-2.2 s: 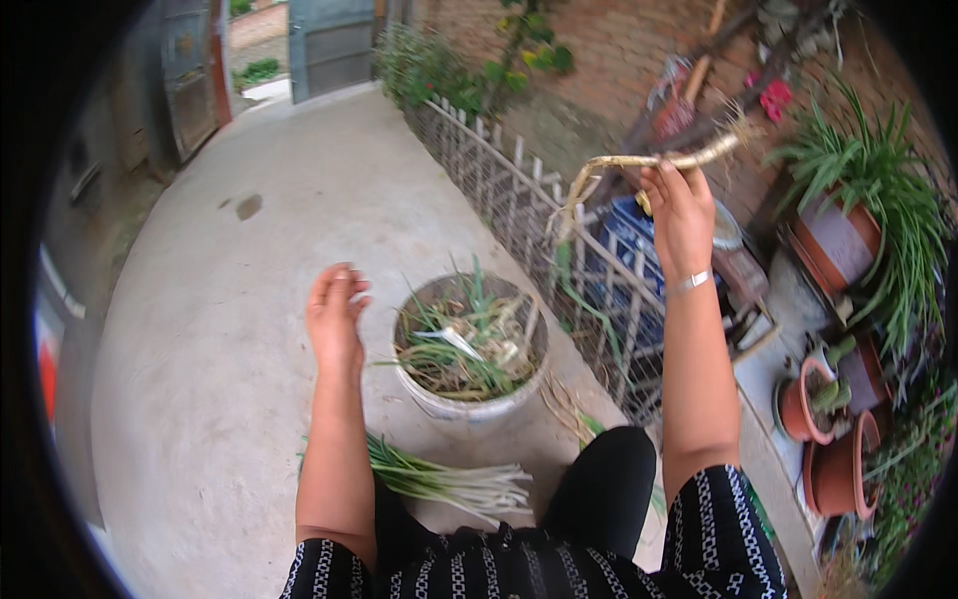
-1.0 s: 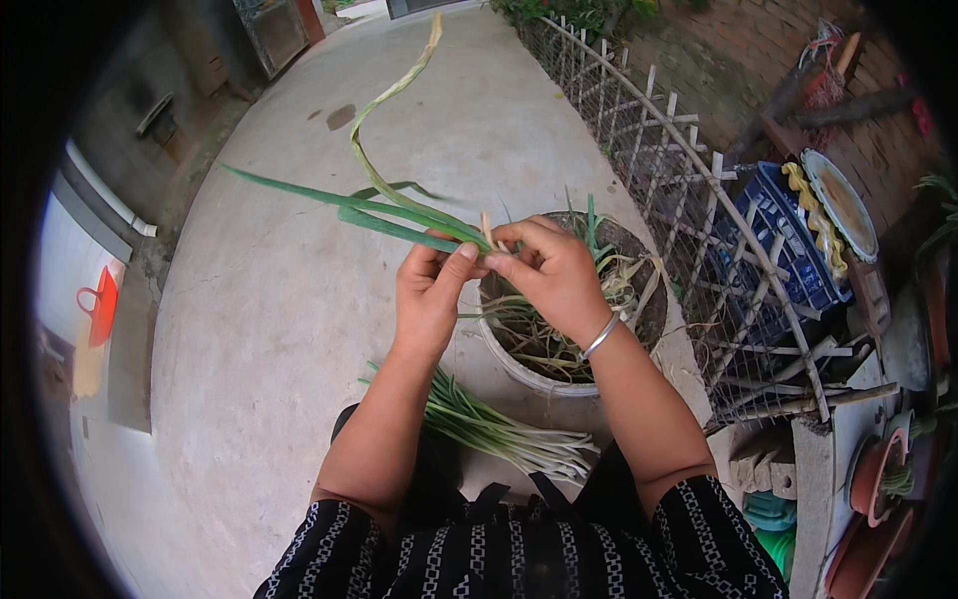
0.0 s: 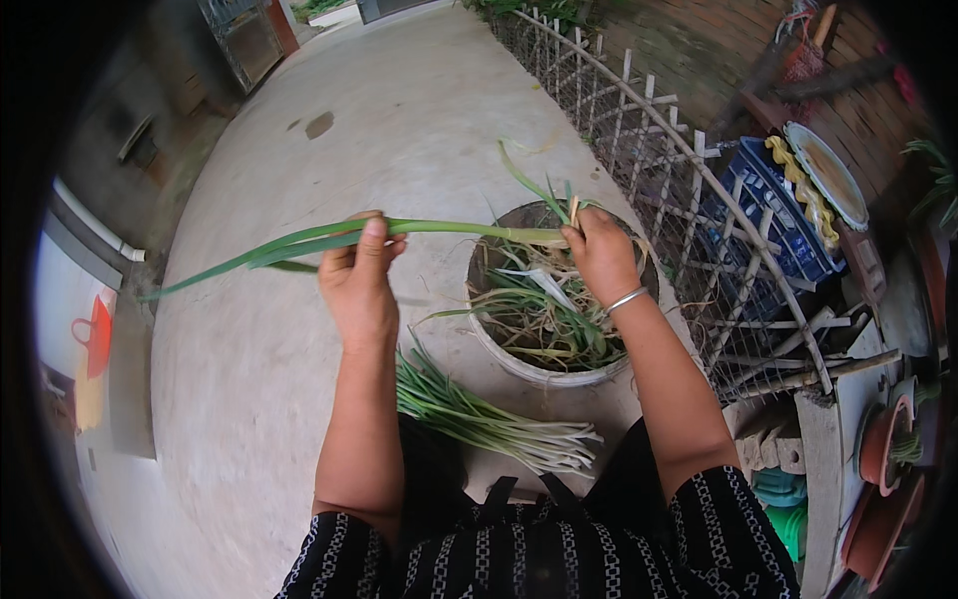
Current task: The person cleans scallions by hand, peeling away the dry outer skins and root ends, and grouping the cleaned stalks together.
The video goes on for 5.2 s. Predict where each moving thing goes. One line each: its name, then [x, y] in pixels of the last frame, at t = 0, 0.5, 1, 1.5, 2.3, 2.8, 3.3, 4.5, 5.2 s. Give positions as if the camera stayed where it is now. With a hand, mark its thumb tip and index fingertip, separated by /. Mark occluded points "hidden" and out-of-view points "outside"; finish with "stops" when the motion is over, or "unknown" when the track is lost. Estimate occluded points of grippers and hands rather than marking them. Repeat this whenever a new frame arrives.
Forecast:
thick scallion with bent white stalk: [442, 228] [291, 267] [278, 288] [389, 295] [410, 264] [363, 221] [259, 280] [307, 258] [582, 290]
left hand: [373, 221]/[373, 213] [179, 298]/[189, 289] [179, 269]/[199, 249] [372, 262]/[386, 251] [447, 269]/[446, 245] [370, 213]/[386, 203] [234, 269]/[243, 254] [280, 240]/[298, 228] [527, 341]/[526, 337]
right hand: [570, 231]/[582, 226] [698, 247]/[705, 245] [591, 257]/[588, 226] [434, 340]/[438, 331] [467, 254]/[452, 269] [536, 208]/[520, 222] [622, 214]/[618, 222] [433, 444]/[448, 427] [669, 171]/[648, 172]

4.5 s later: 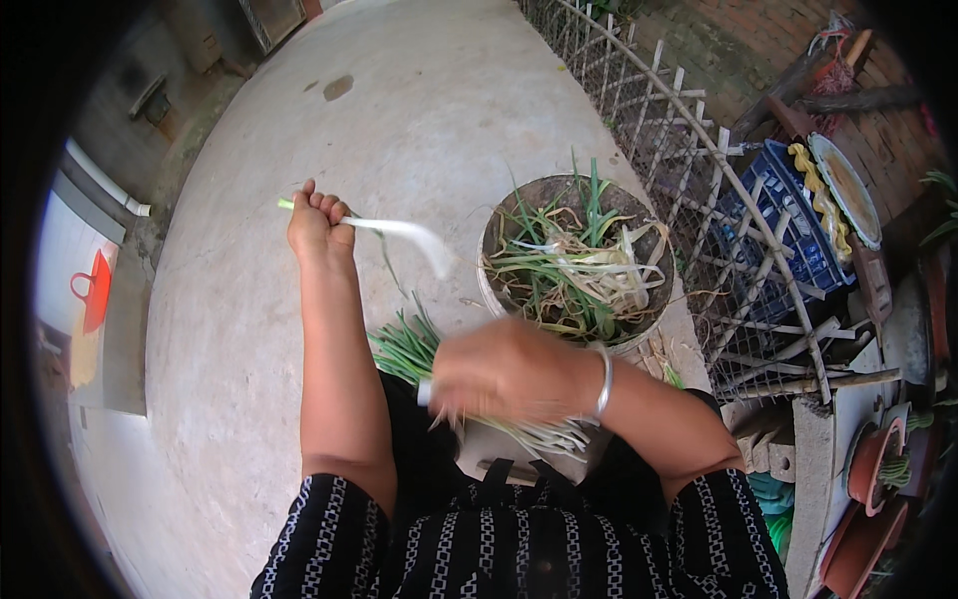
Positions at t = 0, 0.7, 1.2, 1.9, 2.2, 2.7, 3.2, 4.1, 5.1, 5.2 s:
thick scallion with bent white stalk: [314, 211] [600, 261] [540, 230] [478, 395] hidden hidden hidden hidden hidden hidden
long slender scallion: hidden hidden hidden [667, 380] [667, 380] [658, 371] [800, 147] [534, 194] [251, 250] [302, 237]
thin curved scallion: hidden hidden hidden hidden [667, 385] [660, 376] [791, 125] [560, 119] [572, 300] [569, 276]
left hand: [289, 191]/[308, 180] [540, 309]/[538, 306] [437, 266]/[442, 273] [471, 385]/[480, 385] [486, 409]/[485, 416] [517, 401]/[512, 407] [651, 327]/[654, 330] [488, 181]/[496, 179] [230, 208]/[244, 175] [275, 183]/[297, 156]
right hand: [437, 408]/[454, 390] [696, 153]/[676, 151] [770, 164]/[751, 153] [699, 281]/[703, 267] [683, 366]/[683, 370] [647, 386]/[658, 383] [831, 131]/[822, 124] [734, 195]/[726, 186] [714, 245]/[707, 263] [668, 254]/[669, 269]

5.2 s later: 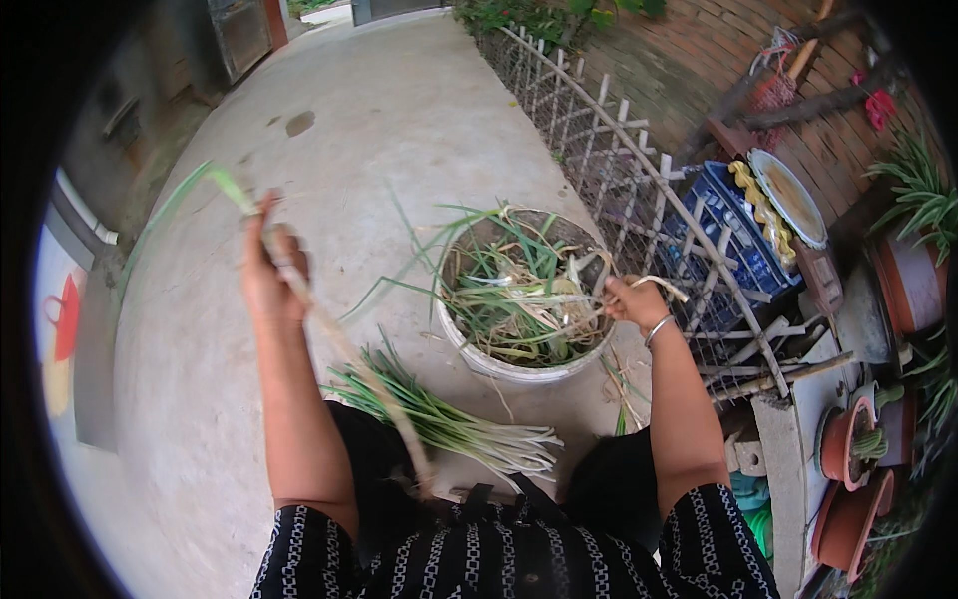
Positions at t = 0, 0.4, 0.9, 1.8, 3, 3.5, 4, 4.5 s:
long slender scallion: [284, 270] [450, 229] [499, 230] [341, 200] [230, 104] [500, 264] [494, 269] [476, 276]
thin curved scallion: [524, 304] [504, 295] stops
left hand: [259, 217]/[278, 193] [460, 236]/[477, 232] [501, 275]/[513, 275] [258, 202]/[269, 196] [196, 20]/[232, 15] [491, 239]/[490, 232] [478, 249]/[488, 240] [458, 252]/[470, 246]
right hand: [616, 278]/[617, 292] [571, 293]/[571, 289] [490, 205]/[476, 208] [556, 242]/[565, 237] [506, 258]/[500, 239] [504, 300]/[492, 309] [522, 276]/[506, 296] [504, 283]/[494, 291]

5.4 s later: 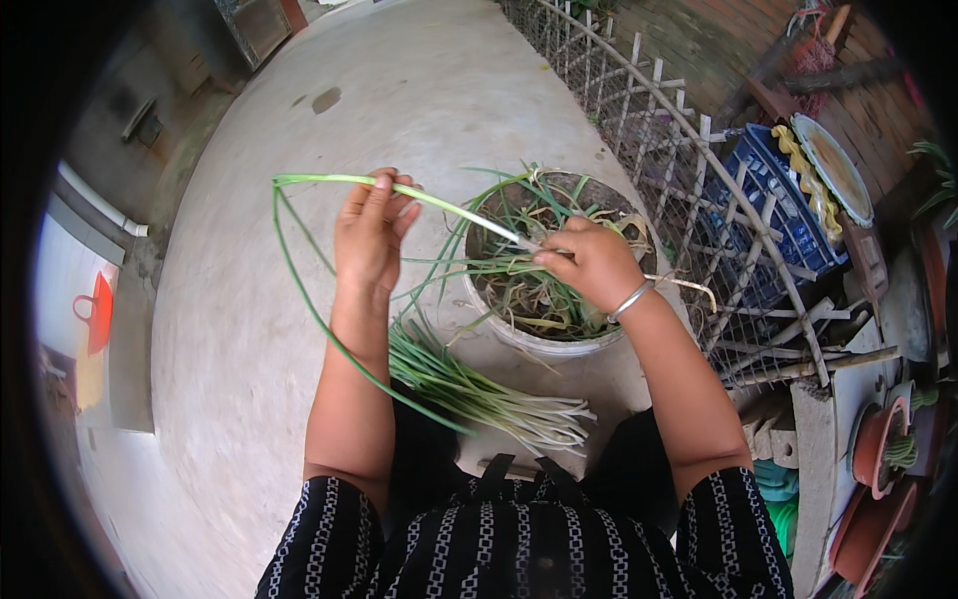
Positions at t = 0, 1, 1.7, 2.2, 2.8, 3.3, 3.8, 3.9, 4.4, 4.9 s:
long slender scallion: [412, 192] [297, 209] [351, 201] [341, 203] [366, 205] [460, 246] [552, 246] [566, 226] [352, 162] [399, 285]
left hand: [383, 180]/[396, 172] [304, 192]/[309, 184] [357, 186]/[358, 179] [363, 185]/[365, 179] [377, 191]/[388, 188] [462, 233]/[477, 246] [577, 206]/[561, 199] [581, 186]/[566, 185] [223, 129]/[238, 120] [394, 293]/[402, 287]
right hand: [543, 262]/[550, 251] [620, 236]/[621, 214] [585, 233]/[587, 229] [551, 225]/[557, 207] [540, 263]/[531, 264] [507, 264]/[499, 205] [546, 225]/[530, 237] [535, 247]/[523, 259] [570, 259]/[555, 265] [662, 226]/[667, 212]

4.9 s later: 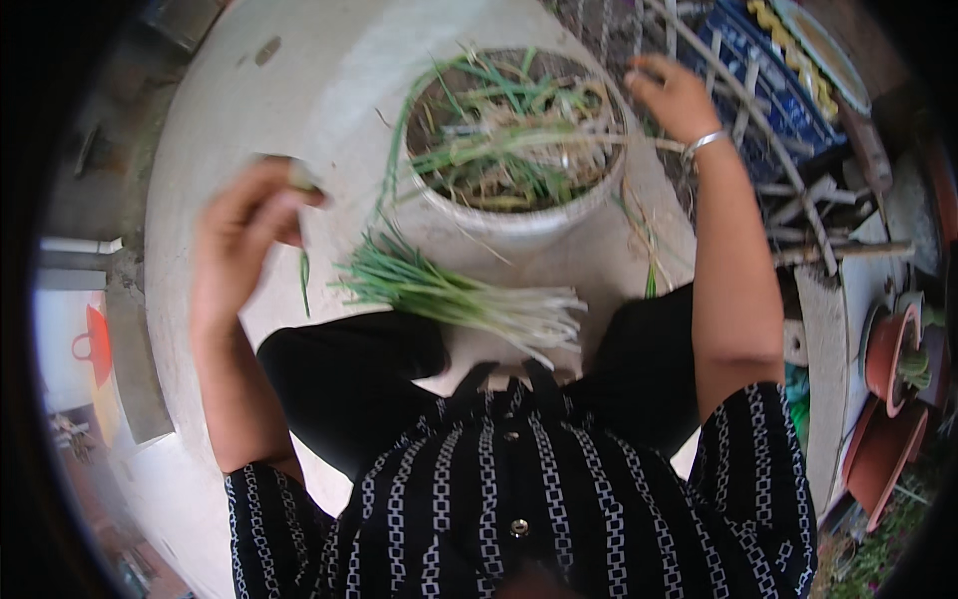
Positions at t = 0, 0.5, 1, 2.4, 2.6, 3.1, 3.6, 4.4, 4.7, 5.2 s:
long slender scallion: [299, 180] [447, 290] hidden hidden hidden hidden hidden hidden hidden hidden
thin curved scallion: [494, 138] [494, 138] [472, 97] [329, 70] [264, 88] [321, 78] [349, 95] [363, 74] [338, 81] [241, 108]
left hand: [294, 191]/[305, 182] [453, 307]/[455, 299] [492, 155]/[500, 154] [279, 74]/[285, 68] [203, 112]/[210, 106] [272, 88]/[282, 64] [312, 97]/[320, 84] [338, 79]/[349, 64] [309, 84]/[312, 66] [205, 127]/[207, 123]
right hand: [630, 79]/[635, 65] [636, 104]/[637, 96] [521, 97]/[523, 94] [462, 62]/[471, 54] [555, 70]/[562, 65] [357, 89]/[363, 62] [368, 94]/[380, 93] [456, 3]/[441, 22] [445, 13]/[439, 34] [525, 33]/[526, 47]

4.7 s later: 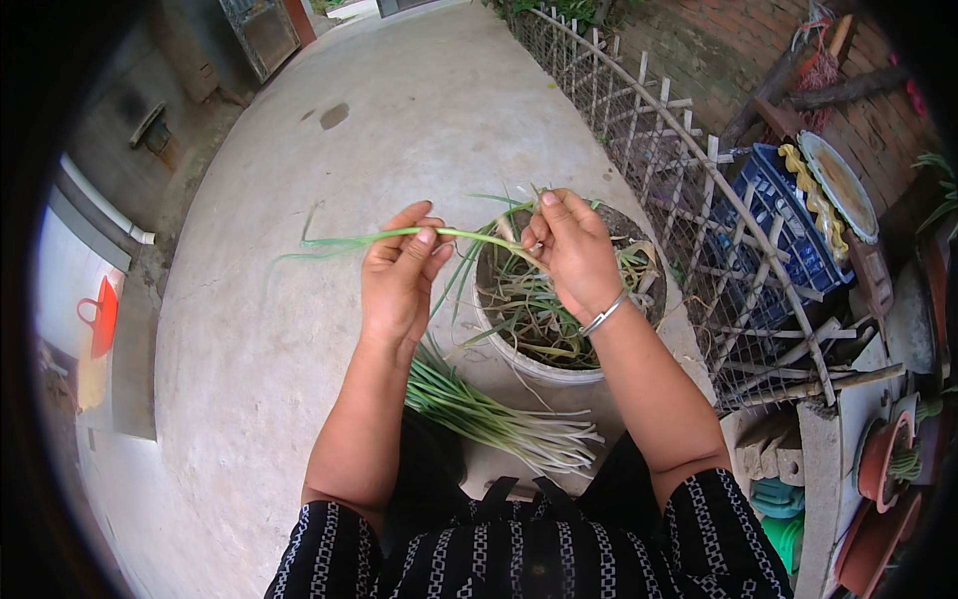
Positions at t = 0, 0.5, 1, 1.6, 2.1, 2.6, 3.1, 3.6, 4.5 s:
thin curved scallion: [449, 232] [348, 213] [304, 236] [387, 260] [576, 313] [479, 387] hidden hidden hidden
scallion with dry brown skin and forked leaves: hidden hidden [670, 390] [670, 390] [670, 390] [670, 390] [670, 390] [670, 390] [673, 128]
left hand: [426, 229]/[426, 207] [310, 214]/[310, 209] [260, 245]/[264, 243] [368, 237]/[407, 211] [558, 357]/[564, 354] [443, 363]/[449, 368] [445, 413]/[448, 418] [468, 381]/[472, 386] [493, 217]/[481, 170]
right hand: [546, 197]/[538, 215] [595, 209]/[594, 221] [704, 218]/[705, 226] [541, 231]/[517, 245] [675, 171]/[650, 170] [668, 254]/[673, 238] [693, 370]/[691, 373] [611, 328]/[617, 315] [668, 3]/outside

